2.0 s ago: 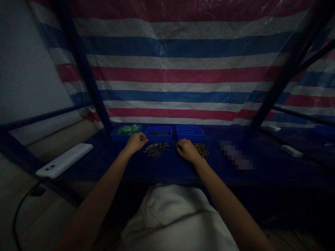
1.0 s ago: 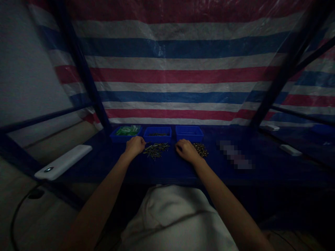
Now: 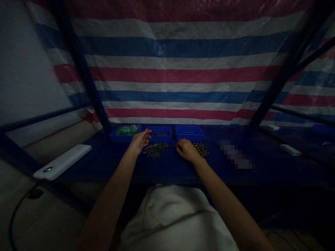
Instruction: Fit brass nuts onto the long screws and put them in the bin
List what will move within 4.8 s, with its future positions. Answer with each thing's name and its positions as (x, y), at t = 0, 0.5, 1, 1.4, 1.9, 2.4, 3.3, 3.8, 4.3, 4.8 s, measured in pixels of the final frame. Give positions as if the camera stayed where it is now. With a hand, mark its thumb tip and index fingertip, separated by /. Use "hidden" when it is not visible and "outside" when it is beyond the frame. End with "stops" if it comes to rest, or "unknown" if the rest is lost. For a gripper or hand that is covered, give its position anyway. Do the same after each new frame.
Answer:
long metal screw: hidden hidden hidden (151, 146) (150, 143) (150, 142) (146, 125) (149, 126) hidden hidden
left hand: (149, 129)/(152, 131) (152, 146)/(153, 146) (153, 147)/(153, 147) (153, 147)/(153, 147) (154, 143)/(154, 143) (152, 142)/(153, 143) (146, 129)/(146, 131) (149, 128)/(150, 132) (149, 140)/(149, 140) (147, 144)/(148, 146)

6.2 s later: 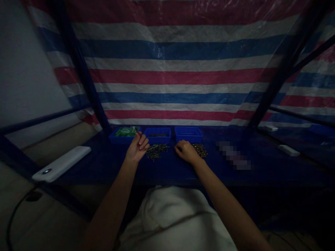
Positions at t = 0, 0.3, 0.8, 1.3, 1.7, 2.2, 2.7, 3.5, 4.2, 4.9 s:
long metal screw: hidden hidden hidden (147, 148) (142, 147) (141, 139) (134, 130) hidden hidden hidden
left hand: (139, 132)/(141, 134) (148, 131)/(152, 133) (149, 148)/(147, 149) (148, 145)/(147, 147) (142, 146)/(143, 146) (141, 140)/(138, 145) (136, 127)/(141, 133) (149, 138)/(149, 139) (155, 147)/(155, 147) (155, 142)/(155, 140)

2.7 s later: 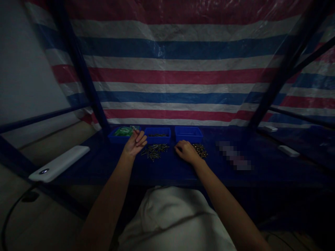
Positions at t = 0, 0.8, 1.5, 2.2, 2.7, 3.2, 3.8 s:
long metal screw: hidden hidden (155, 147) (151, 142) (151, 140) (126, 129) (144, 126)
left hand: (137, 126)/(142, 132) (149, 138)/(149, 139) (156, 146)/(155, 147) (155, 141)/(155, 140) (156, 140)/(155, 140) (127, 130)/(131, 130) (144, 125)/(142, 130)

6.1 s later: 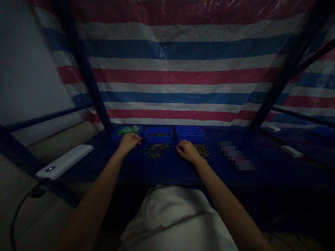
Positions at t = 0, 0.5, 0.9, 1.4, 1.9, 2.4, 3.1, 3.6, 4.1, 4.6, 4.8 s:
long metal screw: (141, 140) (131, 125) hidden hidden hidden hidden hidden hidden hidden hidden hidden
long metal screw: hidden hidden hidden hidden hidden (144, 148) (143, 149) (147, 127) (150, 124) hidden hidden
left hand: (142, 138)/(141, 141) (135, 127)/(137, 129) (146, 129)/(146, 131) (143, 149)/(144, 150) (144, 142)/(146, 141) (142, 147)/(142, 148) (140, 149)/(139, 150) (147, 129)/(146, 131) (149, 128)/(149, 129) (151, 152)/(150, 151) (148, 153)/(147, 152)

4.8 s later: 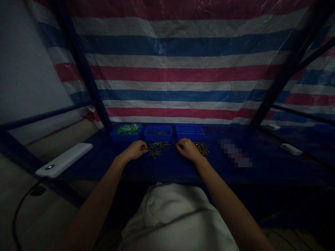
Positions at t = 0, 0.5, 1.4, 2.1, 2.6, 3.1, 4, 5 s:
long metal screw: (146, 150) (144, 147) (142, 141) (146, 121) (140, 123) (150, 133) hidden hidden
left hand: (148, 152)/(147, 151) (143, 148)/(145, 149) (145, 141)/(145, 141) (145, 125)/(145, 126) (143, 126)/(145, 127) (150, 133)/(149, 135) (149, 154)/(147, 155) (142, 153)/(142, 154)

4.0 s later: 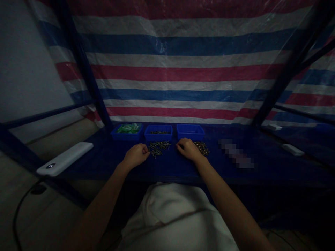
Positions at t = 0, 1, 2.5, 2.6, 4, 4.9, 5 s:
long metal screw: (149, 152) hidden (149, 133) (151, 130) hidden hidden hidden
long metal screw: hidden hidden hidden hidden (147, 152) (146, 125) (147, 125)
left hand: (149, 153)/(147, 154) (142, 153)/(143, 153) (148, 136)/(146, 136) (151, 132)/(147, 130) (148, 153)/(145, 153) (147, 128)/(147, 128) (147, 128)/(146, 127)

